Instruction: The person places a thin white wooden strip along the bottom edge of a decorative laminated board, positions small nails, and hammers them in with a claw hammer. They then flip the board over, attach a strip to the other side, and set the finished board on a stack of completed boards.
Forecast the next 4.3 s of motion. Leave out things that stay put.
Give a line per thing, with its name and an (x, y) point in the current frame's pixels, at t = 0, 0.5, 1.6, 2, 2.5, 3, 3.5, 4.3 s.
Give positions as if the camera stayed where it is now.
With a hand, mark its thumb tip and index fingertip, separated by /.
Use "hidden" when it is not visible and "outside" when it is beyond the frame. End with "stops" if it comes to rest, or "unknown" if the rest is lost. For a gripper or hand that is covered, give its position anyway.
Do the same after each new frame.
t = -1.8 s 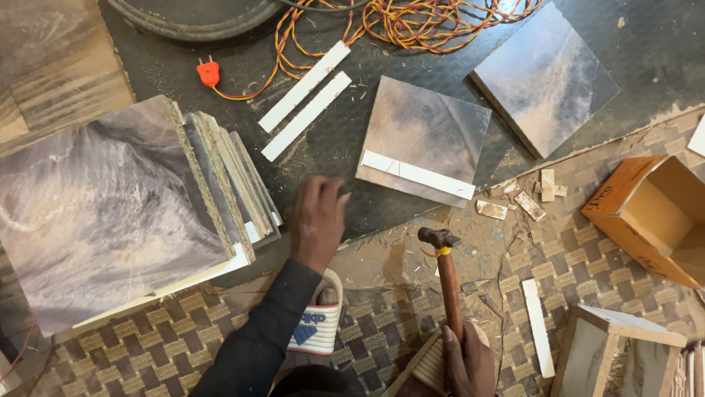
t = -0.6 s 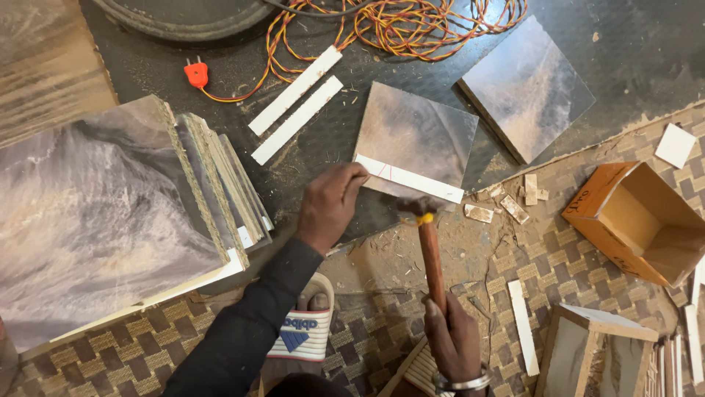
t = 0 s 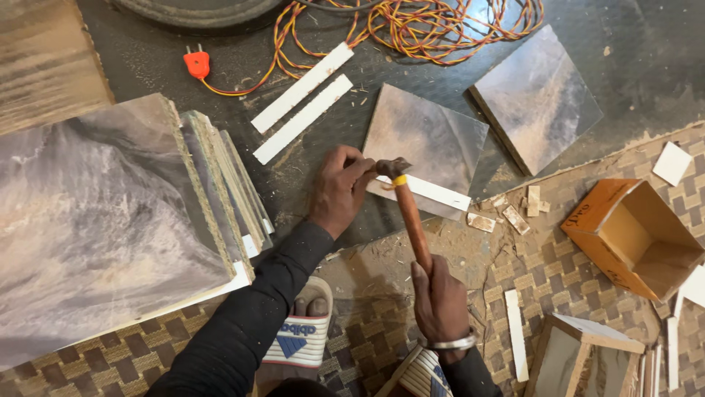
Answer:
wooden-handled hammer: (410, 215) (419, 220) (443, 304) (453, 311) stops
white strip with red marks: (419, 189) (421, 188) (412, 192) (413, 195) (414, 202) (411, 192) (410, 198) (414, 201)
small wood offcut: (517, 219) (517, 219) (517, 219) (517, 219) (517, 219) (523, 227) (454, 220) (444, 220)
left hand: (373, 171)/(372, 163) (373, 172)/(371, 166) (374, 193)/(369, 167) (383, 210)/(383, 171) (410, 211)/(415, 193) (405, 203)/(416, 182) (408, 204)/(419, 186) (423, 215)/(432, 196)
right hand: (417, 266)/(423, 268) (424, 270)/(425, 275) (450, 350)/(441, 353) (492, 259)/(503, 243) (495, 244)/(516, 232) (514, 241)/(523, 243) (471, 214)/(470, 204) (461, 225)/(468, 212)

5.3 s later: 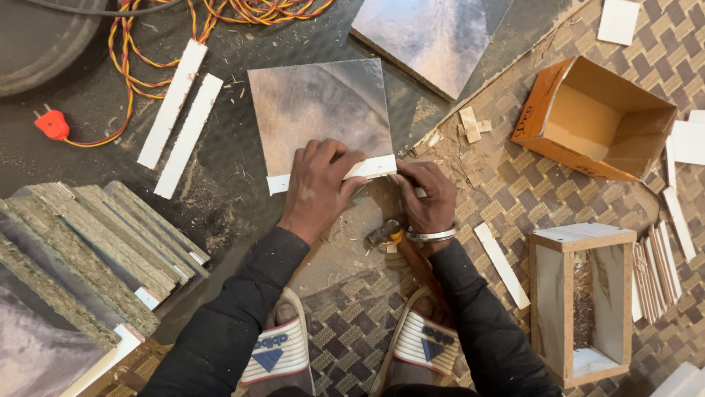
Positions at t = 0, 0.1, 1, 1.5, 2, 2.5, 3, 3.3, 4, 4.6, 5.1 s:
wooden-handled hammer: (414, 261) (414, 261) (414, 261) (414, 261) (414, 261) (414, 261) (418, 262) (418, 263) (430, 212) (445, 204) (451, 213)
white strip with red marks: (350, 171) (351, 171) (361, 169) (362, 169) (365, 169) (365, 169) (365, 169) (365, 169) (364, 160) stops
left hand: (365, 183)/(360, 157) (365, 182)/(360, 156) (363, 181)/(362, 162) (363, 181)/(363, 160) (364, 181)/(365, 160) (365, 180)/(364, 160) (363, 180)/(364, 160) (364, 179)/(364, 159) (362, 172)/(360, 151) stops
right hand: (400, 173)/(398, 158) (398, 173)/(398, 158) (403, 178)/(399, 165) (399, 179)/(398, 165) (400, 178)/(399, 167) (399, 180)/(397, 168) (422, 293)/(438, 268) (436, 303)/(436, 288) (432, 254)/(443, 254) (450, 254)/(462, 256) (455, 262)/(463, 259)

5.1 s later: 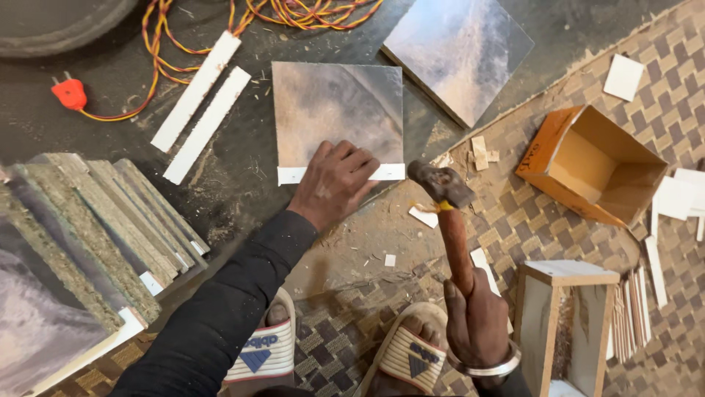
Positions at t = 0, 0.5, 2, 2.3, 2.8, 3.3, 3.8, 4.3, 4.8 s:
wooden-handled hammer: (454, 237) (460, 254) (440, 216) (416, 225) (432, 214) (447, 281) (464, 286) (450, 269) hidden
white strip with red marks: (377, 172) (376, 172) (376, 170) (376, 170) (370, 169) (346, 170) (343, 168) (344, 168) (351, 165)
left hand: (372, 184)/(372, 166) (373, 182)/(372, 165) (371, 179)/(371, 162) (371, 181)/(371, 163) (371, 181)/(372, 162) (335, 188)/(336, 155) (292, 187)/(285, 161) (295, 188)/(285, 165) (300, 194)/(291, 172)
right hand: (451, 284)/(459, 282) (447, 272)/(451, 271) (440, 260)/(439, 262) (425, 262)/(438, 253) (436, 261)/(442, 257) (449, 318)/(439, 335) (482, 286)/(492, 279) (434, 254)/(442, 239) (433, 196)/(449, 174)

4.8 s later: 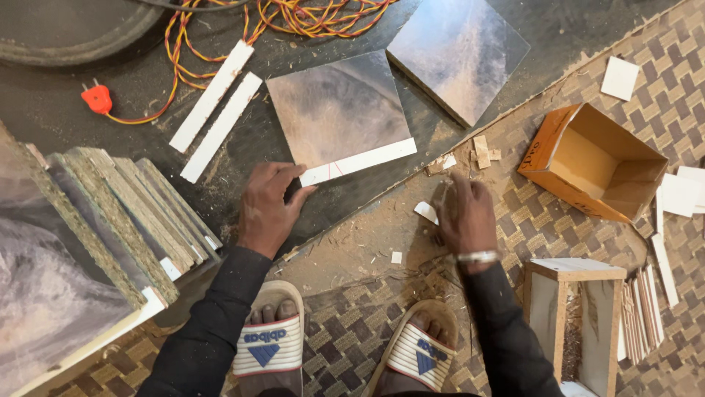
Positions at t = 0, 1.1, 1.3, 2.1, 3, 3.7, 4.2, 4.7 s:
square marble-patterned board: (340, 116) (341, 137) stops
white strip with red marks: (358, 162) (349, 186) (344, 186) (332, 189) (334, 187) (327, 188) stops
small wood offcut: (443, 164) (418, 197) (384, 207) (288, 216) (308, 192) hidden hidden hidden
left hand: (310, 191)/(301, 170) (301, 204)/(291, 176) (305, 215)/(282, 174) (282, 230)/(271, 210) (296, 205)/(289, 182) (299, 203)/(292, 185) (297, 200)/(293, 192) (298, 197)/(292, 198)
right hand: (438, 194)/(453, 172) (427, 199)/(435, 193) (393, 209)/(398, 205) (335, 197)/(326, 178) (333, 197)/(326, 176) (328, 195)/(325, 178) stops

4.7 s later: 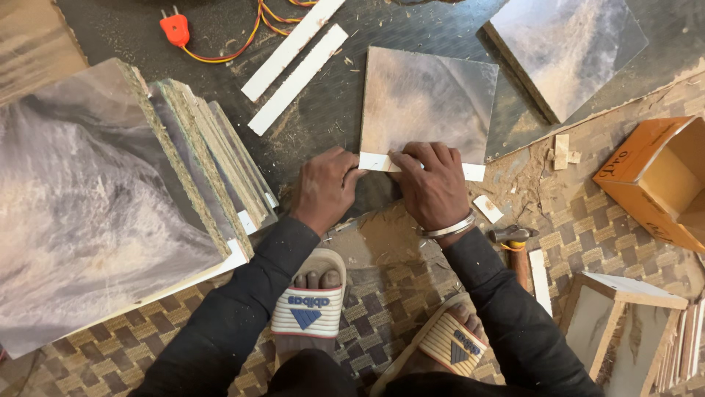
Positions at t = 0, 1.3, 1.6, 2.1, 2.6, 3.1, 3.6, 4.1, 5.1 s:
wooden-handled hammer: (519, 265) (519, 265) (517, 269) (517, 262) (426, 212) (438, 221) (449, 228) (422, 202) (426, 208)
white strip with red marks: (393, 163) (410, 166) (422, 167) (422, 165) (426, 165) (443, 165) (408, 161) (428, 161) (429, 157)
left hand: (362, 170)/(355, 170) (361, 171)/(369, 145) (363, 171)/(372, 147) (366, 168)/(375, 141) stops
right hand: (395, 172)/(395, 154) (400, 187)/(404, 156) (482, 279)/(529, 258) (508, 308)/(500, 296) (451, 262)/(447, 278) (459, 275)/(451, 288) (463, 275)/(451, 291) (448, 253)/(445, 270) (458, 261)/(455, 280)

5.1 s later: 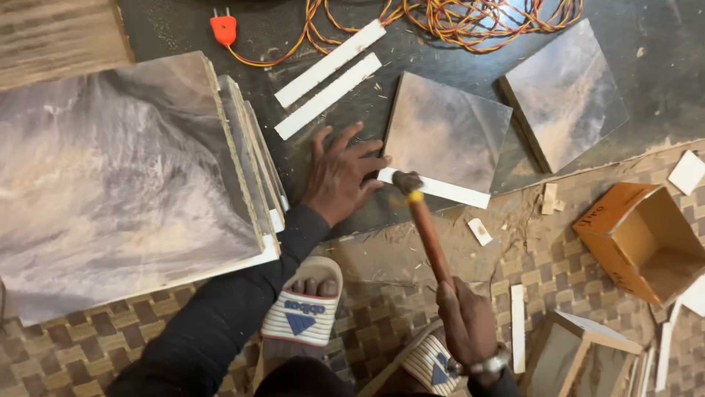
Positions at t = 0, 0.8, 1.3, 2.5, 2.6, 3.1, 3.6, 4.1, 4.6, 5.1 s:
wooden-handled hammer: (427, 234) (476, 305) (490, 315) (497, 319) stops
square marble-patterned board: (446, 138) (450, 138) (466, 138) (192, 170) (96, 187) (103, 178) (107, 200) stops
white strip with red marks: (434, 187) (438, 185) (473, 171) (181, 369) (112, 350) (133, 271) (139, 289) stops
square marble-patterned board: (565, 95) (565, 95) (565, 95) (565, 95) (565, 95) (565, 95) (565, 95) (559, 110) (514, 155) (459, 154)
plain white strip: (328, 96) (328, 96) (328, 96) (328, 96) (328, 96) (328, 96) (328, 96) (328, 96) (328, 96) (349, 93)
left hand: (378, 184)/(387, 163) (385, 179)/(389, 158) (403, 150)/(395, 137) outside outside (89, 290)/(7, 253) (87, 299)/(59, 267) (312, 283)/(315, 272) (353, 135)/(329, 94) (318, 118)/(316, 98)
right hand: (452, 287)/(444, 305) (466, 335)/(457, 346) (461, 314)/(464, 320) (382, 237)/(398, 99) (321, 223)/(331, 82) (285, 256)/(273, 173) (350, 226)/(359, 172) (510, 167)/(528, 153) (463, 202)/(503, 164) (466, 218)/(459, 182)

